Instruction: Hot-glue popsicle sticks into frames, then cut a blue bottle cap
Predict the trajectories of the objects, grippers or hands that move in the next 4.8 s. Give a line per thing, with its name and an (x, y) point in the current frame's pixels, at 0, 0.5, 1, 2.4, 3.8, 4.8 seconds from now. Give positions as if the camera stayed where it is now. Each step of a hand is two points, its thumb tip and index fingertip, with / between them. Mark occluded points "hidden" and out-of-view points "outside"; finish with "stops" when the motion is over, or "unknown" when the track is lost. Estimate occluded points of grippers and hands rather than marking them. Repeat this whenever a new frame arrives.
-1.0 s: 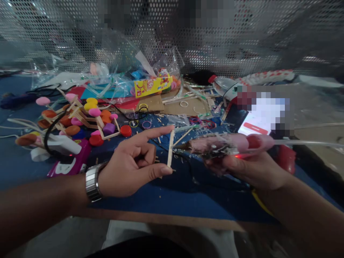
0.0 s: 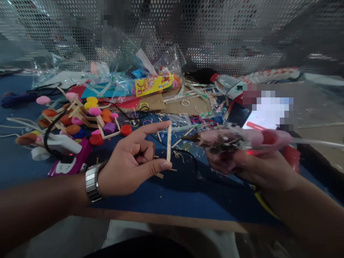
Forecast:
short wooden popsicle stick bundle: (169, 143) (170, 145) (171, 146) (175, 156) (178, 160) (176, 157)
pink hot glue gun: (238, 143) (233, 147) (233, 147) (217, 132) (237, 138) (237, 138)
left hand: (175, 163)/(172, 124) (174, 166)/(176, 125) (176, 167)/(176, 125) (180, 177)/(181, 137) (180, 178)/(185, 143) (178, 174)/(179, 140)
right hand: (232, 154)/(202, 139) (226, 163)/(199, 145) (231, 164)/(200, 147) (198, 136)/(189, 133) (197, 159)/(183, 146) (199, 159)/(187, 151)

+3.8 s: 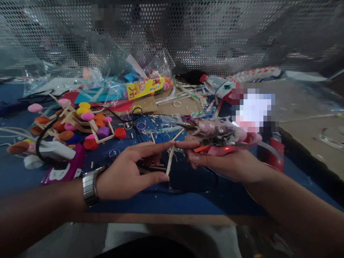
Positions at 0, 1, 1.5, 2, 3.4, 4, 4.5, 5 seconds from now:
short wooden popsicle stick bundle: (170, 161) (169, 157) (161, 147) (160, 145) stops
pink hot glue gun: (221, 136) (221, 136) (191, 121) (200, 136) (207, 130) (199, 135) (198, 134) (204, 131)
left hand: (172, 178)/(176, 143) (170, 174)/(171, 141) (164, 161)/(162, 131) (163, 162)/(161, 130) (161, 160)/(160, 129) stops
right hand: (187, 158)/(175, 147) (188, 158)/(177, 151) (166, 141)/(177, 150) (172, 154)/(173, 157) (179, 149)/(168, 140) (175, 155)/(172, 158) (176, 152)/(177, 160) (179, 147)/(175, 153)

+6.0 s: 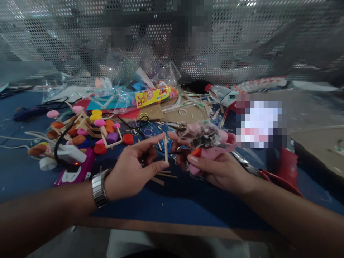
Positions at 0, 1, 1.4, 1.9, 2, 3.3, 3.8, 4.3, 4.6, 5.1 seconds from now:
short wooden popsicle stick bundle: (166, 149) (166, 149) (166, 151) (165, 149) (165, 150) (168, 152) (170, 154) (170, 154) (171, 157) (172, 158)
pink hot glue gun: (206, 140) (206, 141) (203, 144) (203, 144) (202, 147) (210, 139) (213, 137) (213, 138) (216, 137) (216, 137)
left hand: (168, 162)/(167, 135) (167, 161)/(165, 135) (167, 163)/(166, 139) (167, 161)/(168, 139) (166, 161)/(169, 141) (171, 165)/(165, 136) (172, 169)/(171, 139) (175, 170)/(173, 139) (175, 174)/(175, 140) (176, 175)/(176, 142)
right hand: (186, 156)/(185, 165) (184, 156)/(184, 166) (182, 163)/(181, 167) (184, 160)/(190, 173) (183, 166)/(190, 177) (185, 152)/(173, 153) (189, 152)/(176, 151) (189, 153)/(177, 153) (190, 151)/(176, 150) (192, 154)/(177, 154)

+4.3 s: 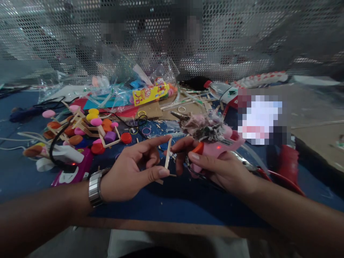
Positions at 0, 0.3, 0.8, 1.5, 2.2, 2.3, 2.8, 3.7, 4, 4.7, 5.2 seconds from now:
pink hot glue gun: (211, 136) (215, 135) (214, 135) (214, 136) (215, 135) (215, 134) (217, 131) (215, 132) stops

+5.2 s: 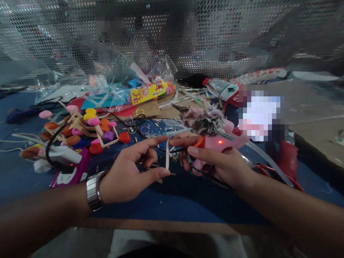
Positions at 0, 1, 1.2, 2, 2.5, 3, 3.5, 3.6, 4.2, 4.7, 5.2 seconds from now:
short wooden popsicle stick bundle: (168, 154) (168, 154) (166, 154) (165, 152) (165, 150) (164, 151) (163, 148) stops
pink hot glue gun: (212, 131) (205, 135) (206, 135) (210, 139) (208, 138) (209, 138) (204, 142) (204, 142) (199, 147) (196, 145) (199, 139)
left hand: (171, 169)/(169, 139) (172, 169)/(169, 140) (171, 168)/(167, 139) (169, 167)/(165, 136) (168, 164)/(165, 136) (167, 163)/(164, 135) (166, 162)/(163, 134) (166, 161)/(162, 132) (166, 160)/(161, 141) (166, 160)/(160, 146) (166, 160)/(161, 130)
right hand: (183, 150)/(174, 146) (179, 151)/(170, 147) (182, 152)/(173, 151) (180, 155)/(168, 147) (179, 157)/(166, 148) (180, 155)/(168, 148) (174, 164)/(178, 164) (175, 163)/(178, 163) (177, 165)/(165, 159) (175, 165)/(175, 175) (179, 153)/(178, 166)

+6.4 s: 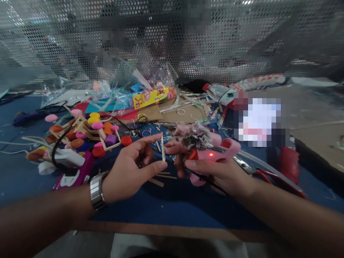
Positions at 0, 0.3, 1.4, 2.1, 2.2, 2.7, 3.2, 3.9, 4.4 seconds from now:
short wooden popsicle stick bundle: (163, 149) (163, 150) (164, 153) (160, 148) (160, 150) (163, 152) (159, 148) stops
left hand: (167, 163)/(161, 137) (166, 164)/(161, 139) (166, 166)/(161, 141) (163, 160)/(158, 138) (164, 162)/(160, 139) (166, 166)/(161, 141) (164, 160)/(158, 136) (161, 156)/(154, 132) (164, 157)/(157, 133)
right hand: (181, 164)/(170, 155) (180, 165)/(165, 151) (179, 165)/(165, 158) (183, 164)/(175, 161) (181, 160)/(172, 155) (180, 164)/(162, 155) (183, 163)/(167, 158) (188, 163)/(175, 162) (188, 160)/(175, 154)

